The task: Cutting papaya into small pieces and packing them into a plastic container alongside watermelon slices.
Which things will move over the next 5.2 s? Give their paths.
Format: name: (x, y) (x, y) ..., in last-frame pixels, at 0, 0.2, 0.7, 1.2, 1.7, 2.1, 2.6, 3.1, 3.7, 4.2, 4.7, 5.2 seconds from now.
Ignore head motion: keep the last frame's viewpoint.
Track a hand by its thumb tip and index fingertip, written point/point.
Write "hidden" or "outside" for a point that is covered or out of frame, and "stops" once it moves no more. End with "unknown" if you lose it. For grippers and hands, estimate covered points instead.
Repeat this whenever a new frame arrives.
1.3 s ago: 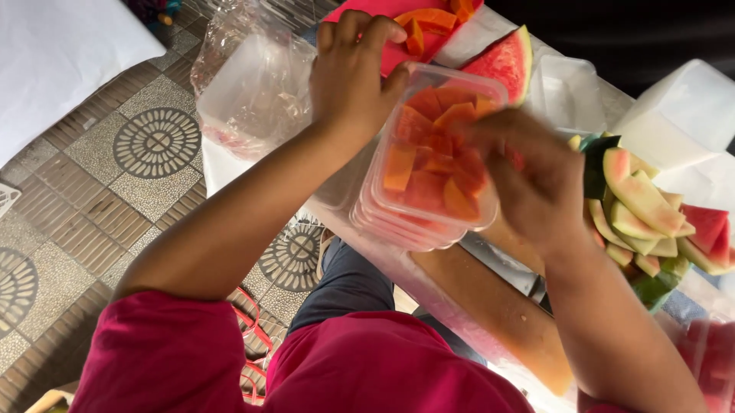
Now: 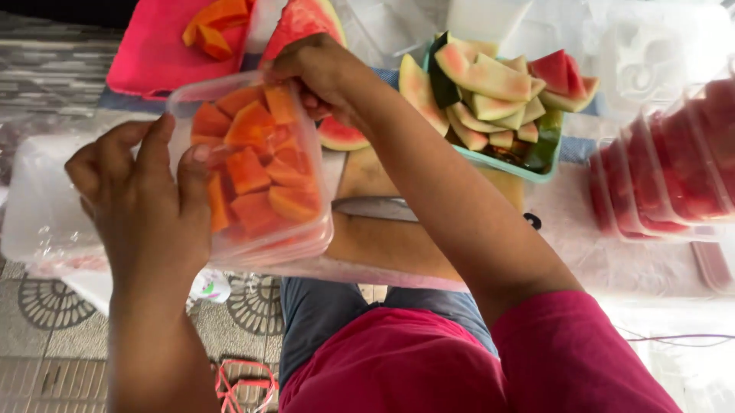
stack of clear containers of papaya chunks: (255, 172) (256, 175) (268, 176) (272, 195) (268, 178) (263, 175) (267, 166) (272, 183) (267, 175) (129, 159) (90, 176) (90, 176)
clear plastic lid: (169, 275) (169, 275) (169, 275) (169, 275) (169, 275) (169, 275) (169, 275) outside outside outside outside (305, 265)
left hand: (200, 158)/(169, 118) (201, 163)/(167, 123) (203, 151)/(179, 127) (149, 286)/(121, 279) (156, 298)/(143, 294) (150, 283)/(168, 289) (160, 305)/(155, 305) outside outside outside outside (215, 324)/(226, 337)
right hand: (273, 76)/(293, 84) (266, 77)/(288, 88) (278, 83)/(294, 95) (353, 156)/(339, 143) (326, 242)/(317, 224) (317, 245)/(314, 219) (330, 239)/(322, 202) (326, 245)/(319, 211) (313, 220)/(312, 199) (205, 231)/(204, 189) (180, 232)/(216, 177) (361, 181)/(358, 144)

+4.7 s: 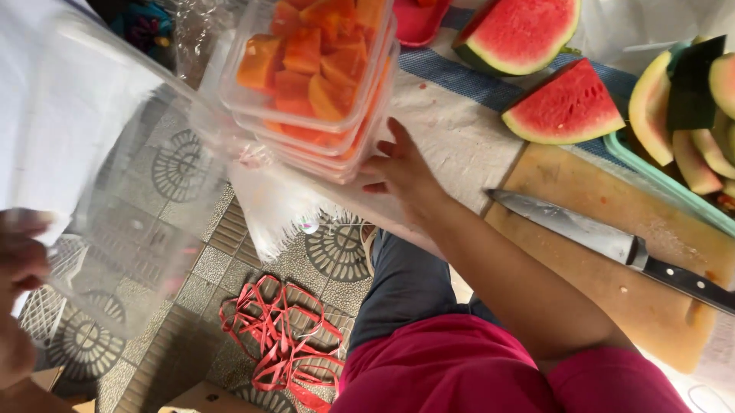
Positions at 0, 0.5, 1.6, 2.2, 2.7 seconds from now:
clear plastic lid: (132, 195) (440, 239) (446, 183) stops
left hand: (35, 279)/(42, 290) (355, 263)/(357, 279) outside outside outside
right hand: (356, 164)/(392, 120) (615, 180)/(637, 136) (667, 306)/(671, 263) (664, 283)/(660, 264) (660, 286)/(656, 269)

